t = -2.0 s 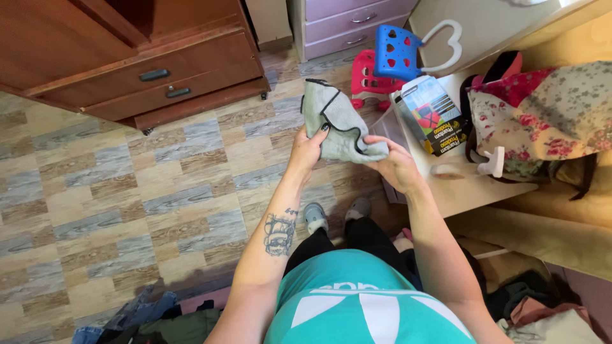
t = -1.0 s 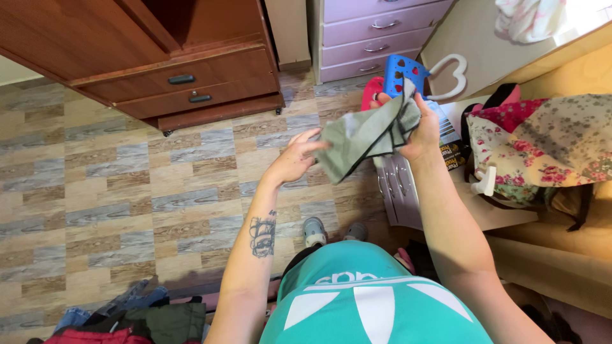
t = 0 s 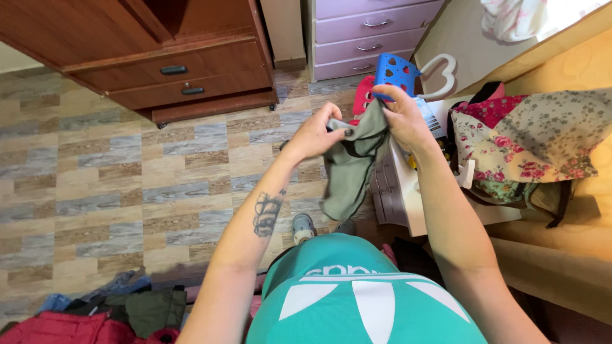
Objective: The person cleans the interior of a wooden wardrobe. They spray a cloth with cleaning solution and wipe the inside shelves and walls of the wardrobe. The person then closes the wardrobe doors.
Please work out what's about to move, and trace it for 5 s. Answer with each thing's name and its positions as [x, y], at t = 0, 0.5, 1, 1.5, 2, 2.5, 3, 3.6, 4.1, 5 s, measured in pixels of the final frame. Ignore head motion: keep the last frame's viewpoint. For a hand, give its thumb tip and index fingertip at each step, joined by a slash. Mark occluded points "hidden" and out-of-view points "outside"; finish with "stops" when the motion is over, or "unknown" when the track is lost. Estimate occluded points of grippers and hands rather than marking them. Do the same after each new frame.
gray cleaning cloth with black trim: [352, 161] [362, 118] [345, 125] [360, 106] [360, 113] [342, 120] [342, 135] [358, 135] [341, 134] [355, 157]
left hand: [344, 134]/[337, 118] [305, 126]/[308, 121] [316, 112]/[312, 110] [292, 104]/[290, 100] [358, 124]/[363, 120] [338, 104]/[353, 110] [287, 103]/[325, 107] [294, 128]/[291, 105] [289, 133]/[291, 119] [357, 131]/[361, 139]
right hand: [378, 108]/[373, 95] [410, 98]/[398, 93] [417, 89]/[406, 84] [408, 93]/[402, 83] [376, 76]/[371, 65] [352, 143]/[361, 128] [391, 119]/[373, 112] [408, 115]/[420, 107] [411, 131]/[411, 117] [352, 156]/[364, 131]

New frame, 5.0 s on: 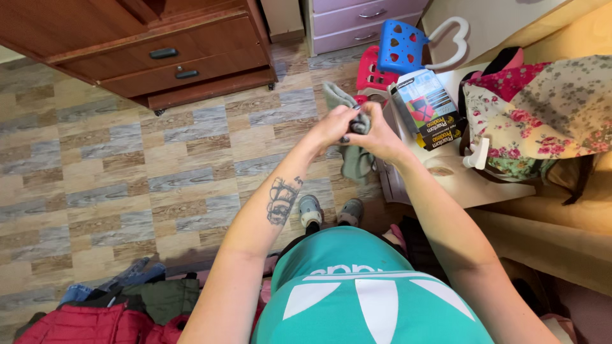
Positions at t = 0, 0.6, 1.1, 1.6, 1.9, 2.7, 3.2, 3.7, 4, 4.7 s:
gray cleaning cloth with black trim: [352, 139] [396, 167] [408, 164] [375, 157] [319, 128] [207, 94] [147, 26] outside outside outside
clear spray bottle with white trigger: [459, 162] [459, 162] [465, 158] [449, 145] [370, 123] [176, 78] [162, 29] [144, 2] outside [125, 12]
left hand: [353, 111]/[357, 118] [413, 148]/[408, 133] [413, 141]/[413, 149] [372, 141]/[375, 146] [324, 130]/[322, 123] [227, 108]/[209, 89] [98, 26]/[125, 15] outside outside outside
right hand: [348, 138]/[360, 111] [416, 133]/[415, 123] [477, 152]/[490, 145] [448, 146]/[453, 136] [375, 120]/[378, 101] [196, 84]/[183, 63] [182, 42]/[162, 30] [163, 20]/[144, 9] [160, 14]/[145, 4] [152, 17]/[141, 8]

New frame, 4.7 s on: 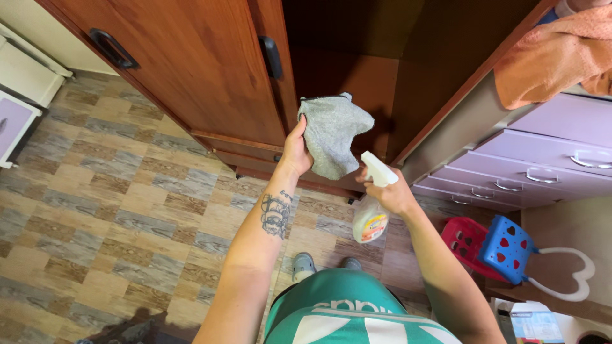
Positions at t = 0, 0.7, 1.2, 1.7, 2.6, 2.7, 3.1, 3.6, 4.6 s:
gray cleaning cloth with black trim: [333, 132] [335, 134] [332, 135] [337, 141] [321, 152] [324, 154] [357, 180] [406, 226] outside
clear spray bottle with white trigger: [373, 205] [376, 214] [386, 216] [379, 215] [374, 204] [373, 207] [383, 215] [428, 273] outside
left hand: [302, 114]/[322, 113] [307, 117]/[325, 117] [302, 117]/[322, 117] [309, 123]/[327, 123] [298, 136]/[313, 137] [303, 137]/[319, 139] [341, 156]/[354, 162] [395, 211]/[409, 211] outside
right hand: [369, 189]/[363, 177] [369, 198]/[356, 183] [382, 191]/[373, 178] [373, 201]/[365, 183] [372, 198]/[380, 179] [374, 199]/[384, 184] [387, 218]/[393, 209] [432, 275]/[442, 269] outside

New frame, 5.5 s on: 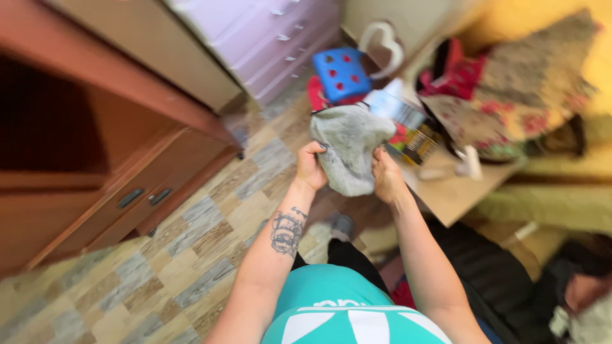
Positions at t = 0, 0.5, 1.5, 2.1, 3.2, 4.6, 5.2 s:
gray cleaning cloth with black trim: [349, 146] [224, 170] [138, 127] [130, 115] [125, 104] [56, 104] [117, 39]
left hand: [322, 147]/[339, 135] [186, 173]/[198, 161] [142, 176]/[129, 169] [129, 150]/[111, 150] [128, 138]/[109, 141] [126, 125]/[104, 123] [129, 122]/[114, 118]
right hand: [380, 145]/[366, 142] [242, 147]/[232, 151] [142, 132]/[139, 112] [122, 141]/[118, 127] [123, 111]/[112, 111] [58, 112]/[47, 116] [114, 43]/[114, 41]

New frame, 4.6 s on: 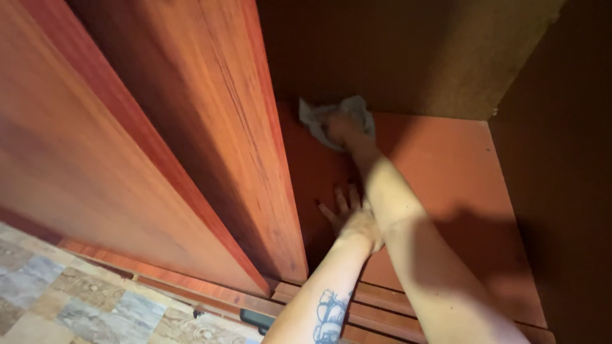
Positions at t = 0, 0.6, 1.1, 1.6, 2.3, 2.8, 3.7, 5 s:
gray cleaning cloth with black trim: [339, 120] [467, 149] [398, 172] [465, 230] [369, 234] [456, 257] [481, 334] [433, 296]
left hand: [390, 225]/[367, 189] [404, 231]/[384, 200] [371, 198]/[357, 166] [364, 211]/[351, 175] [342, 238]/[324, 197] [350, 254]/[336, 208] [346, 289]/[346, 236] [362, 339]/[365, 262]
right hand: [331, 126]/[317, 117] [460, 147]/[457, 146] [382, 176]/[381, 179] [450, 230]/[445, 219] [330, 241]/[326, 232] [454, 291]/[423, 253] outside/[460, 321] [451, 305]/[452, 286]

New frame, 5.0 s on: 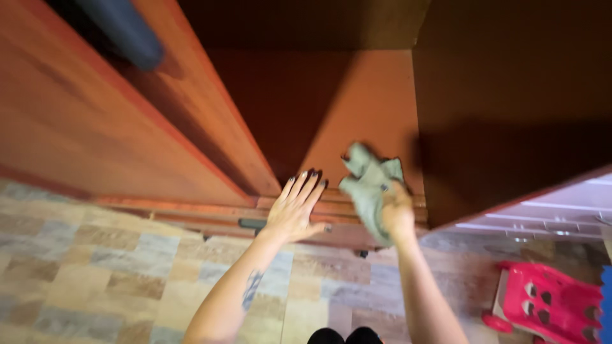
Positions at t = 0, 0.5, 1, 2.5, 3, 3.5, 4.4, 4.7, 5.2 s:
gray cleaning cloth with black trim: [371, 189] [393, 201] [451, 212] hidden outside hidden hidden outside outside
left hand: [328, 227]/[321, 182] [350, 206]/[357, 203] [371, 160]/[397, 144] unknown
right hand: [382, 191]/[382, 180] [395, 184]/[377, 170] outside/[523, 152] unknown

